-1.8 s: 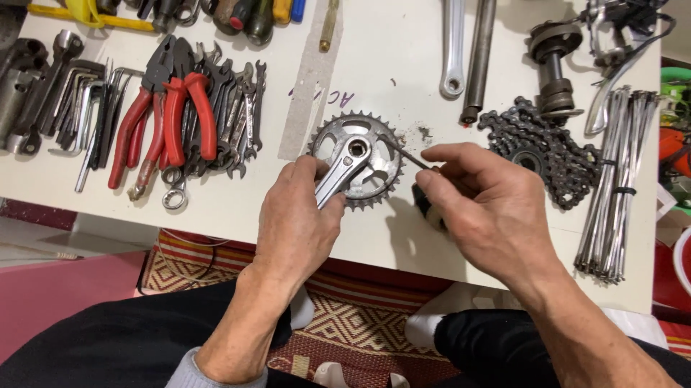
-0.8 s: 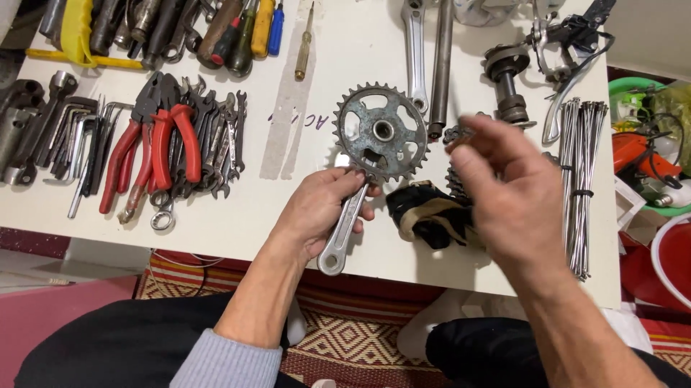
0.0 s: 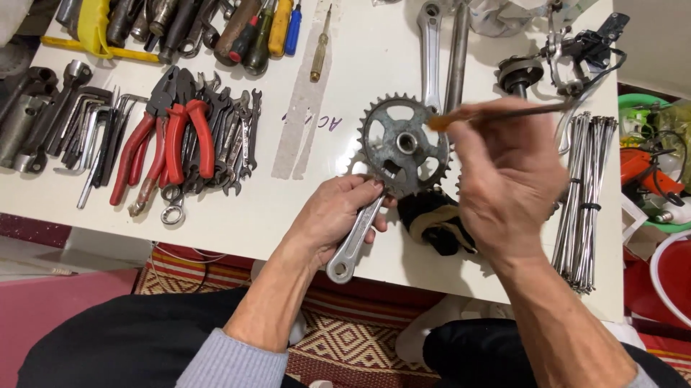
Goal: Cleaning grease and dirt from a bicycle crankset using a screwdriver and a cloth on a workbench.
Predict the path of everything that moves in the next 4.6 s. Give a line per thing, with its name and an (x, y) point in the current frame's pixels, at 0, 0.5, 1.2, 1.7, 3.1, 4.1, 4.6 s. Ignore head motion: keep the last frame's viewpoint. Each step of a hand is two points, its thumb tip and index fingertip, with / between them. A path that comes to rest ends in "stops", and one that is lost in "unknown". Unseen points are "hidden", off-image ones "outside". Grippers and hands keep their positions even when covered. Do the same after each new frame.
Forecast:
silver crank arm with chainring: (398, 154) (346, 129) (287, 141) (276, 119) (260, 102) (303, 133) (331, 167)
screwdriver with amber handle: (491, 114) (552, 115) (480, 167) hidden (416, 200) (409, 141) hidden
black and beige cloth: (437, 223) (437, 223) (437, 223) (437, 214) (398, 232) (388, 189) (407, 225)
left hand: (379, 185)/(385, 193) (336, 169)/(331, 156) (298, 185)/(273, 161) (289, 166)/(263, 143) (275, 161)/(249, 135) (310, 183)/(293, 156) (339, 207)/(315, 183)
right hand: (463, 116)/(478, 105) (531, 115)/(538, 93) (509, 171)/(471, 136) (422, 225)/(463, 181) (421, 226)/(419, 223) (404, 173)/(400, 163) (441, 208)/(435, 180)

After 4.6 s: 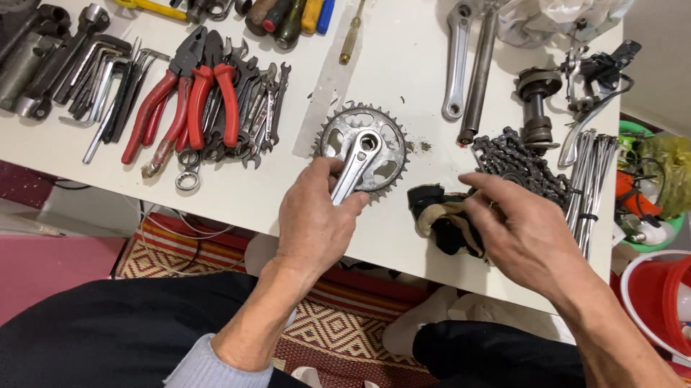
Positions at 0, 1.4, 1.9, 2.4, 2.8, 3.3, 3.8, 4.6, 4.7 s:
screwdriver with amber handle: hidden (426, 171) (400, 179) (397, 182) (401, 178) (392, 188) (398, 183) (427, 156) (428, 156)
left hand: (366, 193)/(342, 168) (359, 191)/(351, 198) (356, 194)/(353, 158) (354, 195)/(351, 161) (355, 194)/(348, 162) (354, 195)/(351, 162) (352, 196)/(350, 161) (357, 194)/(354, 160) (358, 193)/(352, 159)
right hand: (470, 204)/(462, 177) (399, 162)/(400, 152) (379, 167)/(376, 158) (373, 166)/(372, 163) (374, 167)/(376, 162) (370, 168)/(370, 168) (374, 167)/(372, 162) (387, 149)/(398, 148) (390, 148)/(401, 148)

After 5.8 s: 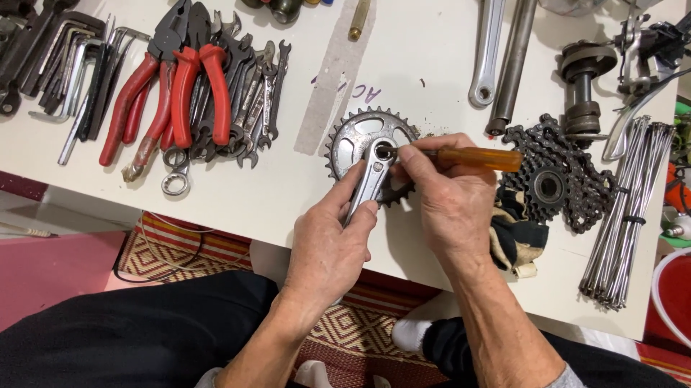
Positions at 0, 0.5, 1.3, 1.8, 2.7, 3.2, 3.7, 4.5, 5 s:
silver crank arm with chainring: (377, 161) (377, 161) (379, 162) (380, 163) (386, 165) (386, 164) (387, 165) (385, 149) (393, 149)
screwdriver with amber handle: (450, 156) (449, 156) (451, 171) (439, 187) (448, 179) (451, 174) (455, 173) (496, 163) (481, 175)
left hand: (370, 201)/(364, 158) (370, 203)/(361, 159) (370, 204)/(359, 158) (369, 205)/(362, 159) (376, 207)/(364, 161) (377, 206)/(365, 162) (378, 206)/(365, 163) (379, 208)/(370, 197) (381, 216)/(370, 201)
right hand: (404, 149)/(412, 148) (401, 147)/(410, 148) (405, 169)/(404, 160) (405, 176)/(402, 168) (409, 178)/(408, 164) (414, 165)/(414, 160) (411, 158)/(420, 161) (449, 152)/(453, 150) (438, 160)/(446, 158)

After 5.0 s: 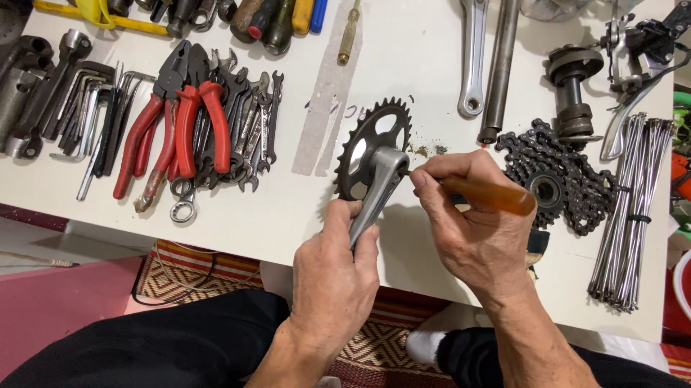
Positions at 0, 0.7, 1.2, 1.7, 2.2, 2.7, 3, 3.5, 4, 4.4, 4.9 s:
screwdriver with amber handle: (462, 186) (467, 172) (457, 178) (476, 164) (476, 153) (480, 155) (474, 155) (451, 167) (462, 161) (502, 158) (474, 188)
right hand: (420, 174)/(428, 172) (415, 164)/(426, 171) (413, 169)/(428, 171) (428, 153)/(436, 164) (426, 148)/(438, 163) (430, 155)/(442, 163) (426, 153)/(437, 161) (413, 167)/(429, 173) (427, 157)/(427, 162) (454, 157)/(465, 158) (433, 188)/(439, 169)

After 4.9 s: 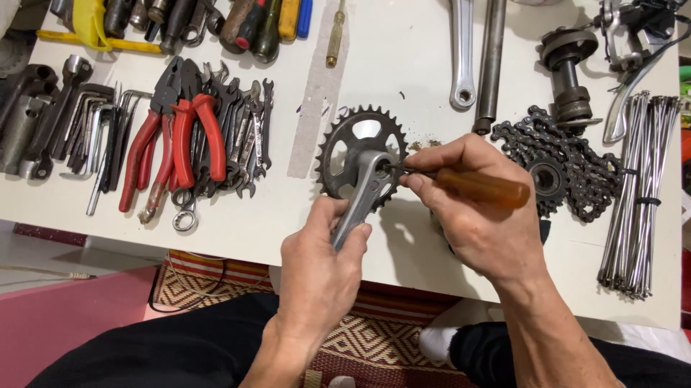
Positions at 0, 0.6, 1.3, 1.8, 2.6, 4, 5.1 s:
silver crank arm with chainring: (368, 166) (369, 167) (360, 167) (360, 167) (360, 167) (416, 151) (360, 140)
screwdriver with amber handle: (453, 180) (418, 215) (426, 190) (399, 221) (433, 161) (594, 188) (561, 162)
left hand: (365, 225)/(360, 220) (365, 227)/(358, 224) (358, 225)/(353, 220) (358, 226)/(351, 215) (362, 228)/(351, 223) (386, 194)/(391, 201) (368, 209)/(354, 194)
right hand: (412, 183)/(417, 163) (398, 190)/(392, 199) (393, 180)/(402, 176) (380, 185)/(382, 202) (392, 168)/(407, 164) (551, 143)/(539, 152) (539, 151)/(539, 141)

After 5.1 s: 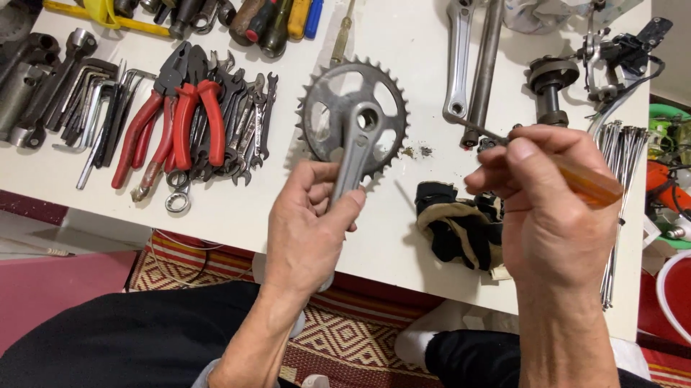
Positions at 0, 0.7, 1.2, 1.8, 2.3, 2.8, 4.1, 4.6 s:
silver crank arm with chainring: (358, 127) (369, 166) (377, 181) (381, 194) (378, 192) (377, 192) (366, 188) (373, 188)
screwdriver with amber handle: (534, 157) (476, 196) (439, 214) (423, 236) (404, 226) (392, 206) (415, 194) (422, 186)
left hand: (361, 192)/(348, 178) (354, 224)/(351, 213) (363, 227)/(358, 214) (375, 239)/(364, 226) (372, 235)/(361, 204) (365, 234)/(357, 200) (336, 217)/(337, 185) (342, 222)/(341, 188)
right hand: (516, 147)/(517, 139) (486, 202)/(470, 178) (425, 224)/(433, 204) (414, 234)/(415, 228) (400, 223)/(398, 222) (398, 232)/(399, 235) (422, 207)/(421, 192) (432, 187)/(426, 183)

